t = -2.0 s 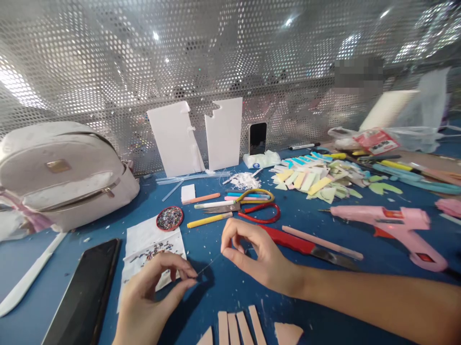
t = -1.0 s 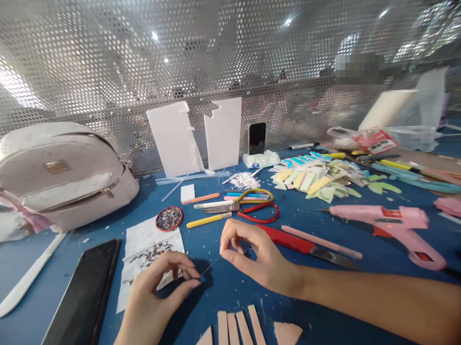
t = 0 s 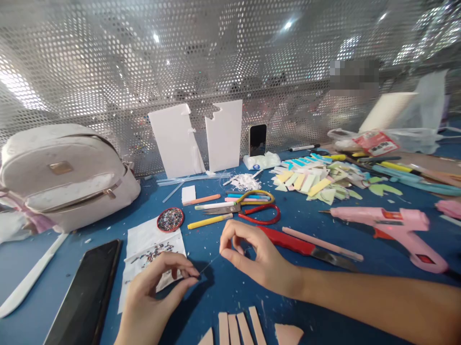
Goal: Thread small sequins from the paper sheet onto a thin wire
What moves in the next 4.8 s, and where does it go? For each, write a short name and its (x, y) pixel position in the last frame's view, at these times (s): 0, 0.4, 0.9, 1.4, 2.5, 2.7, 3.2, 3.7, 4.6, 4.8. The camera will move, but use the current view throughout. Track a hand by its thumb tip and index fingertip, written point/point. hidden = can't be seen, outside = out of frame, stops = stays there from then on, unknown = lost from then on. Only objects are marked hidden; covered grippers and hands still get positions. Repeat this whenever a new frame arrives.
thin wire: (212, 263) (207, 263) (209, 267) (207, 283) hidden hidden (211, 275) (210, 285) stops
left hand: (190, 272)/(192, 273) (188, 272)/(193, 274) (193, 272)/(197, 270) (200, 279)/(202, 271) (195, 273)/(200, 270) (195, 274)/(200, 269) (197, 278)/(199, 271) (199, 282)/(201, 276) stops
right hand: (223, 248)/(224, 255) (221, 247)/(224, 256) (219, 255)/(220, 265) (209, 280)/(207, 280) (222, 253)/(216, 246) (212, 281)/(209, 268) (217, 275)/(217, 274) (220, 287)/(218, 284) stops

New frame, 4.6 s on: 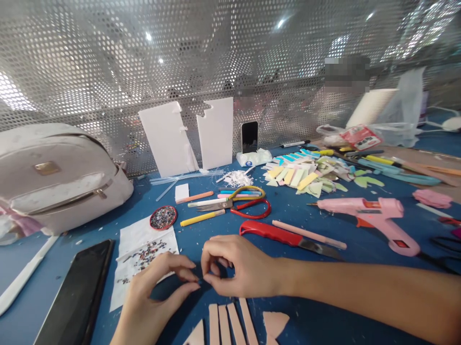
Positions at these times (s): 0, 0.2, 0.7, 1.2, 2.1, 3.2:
left hand: (192, 278)/(193, 269) (193, 278)/(194, 271) (194, 278)/(195, 283) (195, 278)/(197, 283) stops

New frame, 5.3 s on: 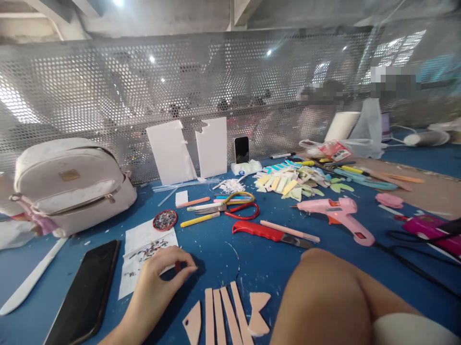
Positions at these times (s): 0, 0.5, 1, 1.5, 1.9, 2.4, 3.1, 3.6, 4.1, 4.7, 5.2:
thin wire: (236, 253) (236, 253) (219, 248) (200, 243) (207, 246) (212, 252) (215, 259) stops
left hand: (193, 262)/(195, 270) (193, 260)/(195, 269) (190, 252)/(191, 261) (193, 238)/(197, 244) (188, 243)/(191, 252) (195, 259)/(195, 256) (200, 265)/(200, 261) (201, 267)/(200, 266) stops

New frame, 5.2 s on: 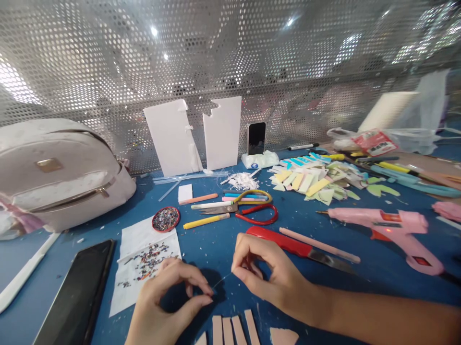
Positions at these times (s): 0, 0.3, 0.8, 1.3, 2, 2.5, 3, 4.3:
thin wire: (224, 277) (222, 278) (221, 278) (221, 284) (221, 284) (221, 285) (223, 292) (227, 258)
left hand: (206, 288)/(208, 292) (202, 284)/(207, 291) (199, 282)/(206, 288) (200, 286)/(207, 295) (204, 286)/(210, 290) (202, 284)/(212, 287) (213, 284)/(216, 273) (219, 251)/(224, 248)
right hand: (234, 266)/(239, 275) (236, 271)/(241, 281) (236, 271)/(239, 280) (235, 275)/(235, 282) (234, 279)/(233, 283) (232, 279)/(231, 284) (226, 292)/(220, 288) (225, 260)/(228, 255)

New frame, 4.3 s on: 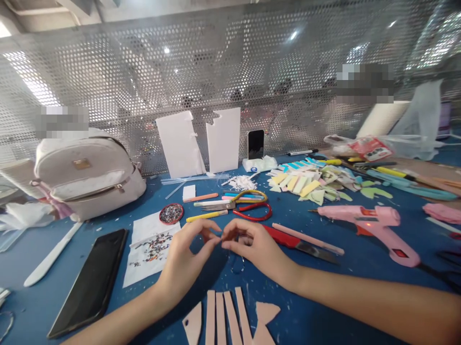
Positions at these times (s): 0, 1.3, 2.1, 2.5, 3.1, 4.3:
thin wire: (222, 241) (224, 253) (223, 259) stops
left hand: (215, 236)/(219, 233) (207, 257)/(206, 252) stops
right hand: (220, 243)/(224, 240) (234, 251)/(239, 253) (235, 258)/(240, 259) stops

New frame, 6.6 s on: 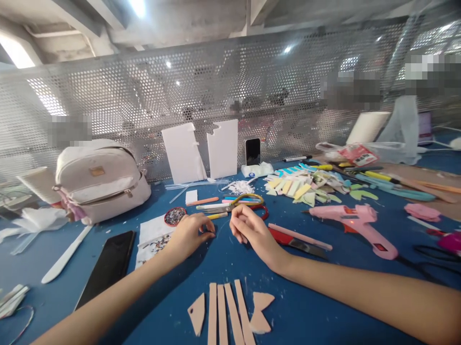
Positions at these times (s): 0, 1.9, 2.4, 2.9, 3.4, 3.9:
thin wire: (223, 228) (224, 231) (224, 231) (225, 232) (223, 239) (221, 241)
right hand: (232, 215)/(235, 222) (228, 219)/(232, 227) (228, 220)/(232, 228) (228, 220)/(233, 227) (228, 229)/(231, 236) (227, 234)/(230, 241)

